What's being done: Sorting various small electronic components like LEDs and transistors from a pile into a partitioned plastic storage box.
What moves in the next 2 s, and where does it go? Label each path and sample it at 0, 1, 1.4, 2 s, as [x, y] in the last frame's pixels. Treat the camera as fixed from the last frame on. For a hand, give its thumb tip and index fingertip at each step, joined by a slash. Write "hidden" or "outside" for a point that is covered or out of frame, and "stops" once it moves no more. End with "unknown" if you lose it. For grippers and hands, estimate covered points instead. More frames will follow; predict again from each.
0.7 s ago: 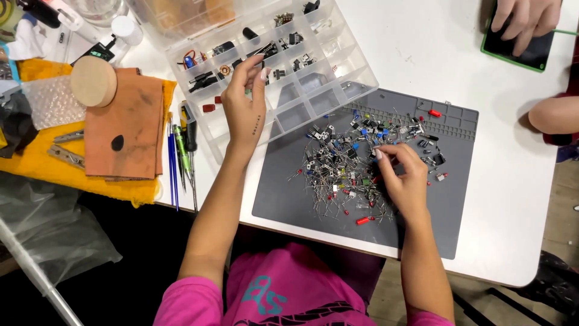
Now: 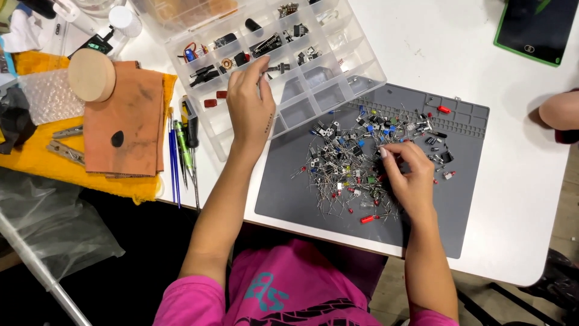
left hand: [260, 81]/[268, 58] [358, 193]/[361, 178] [349, 195]/[366, 161] [365, 174]/[370, 167]
right hand: [384, 152]/[382, 154] [396, 158]/[398, 158] [364, 188]/[368, 177] [366, 176]/[367, 171]

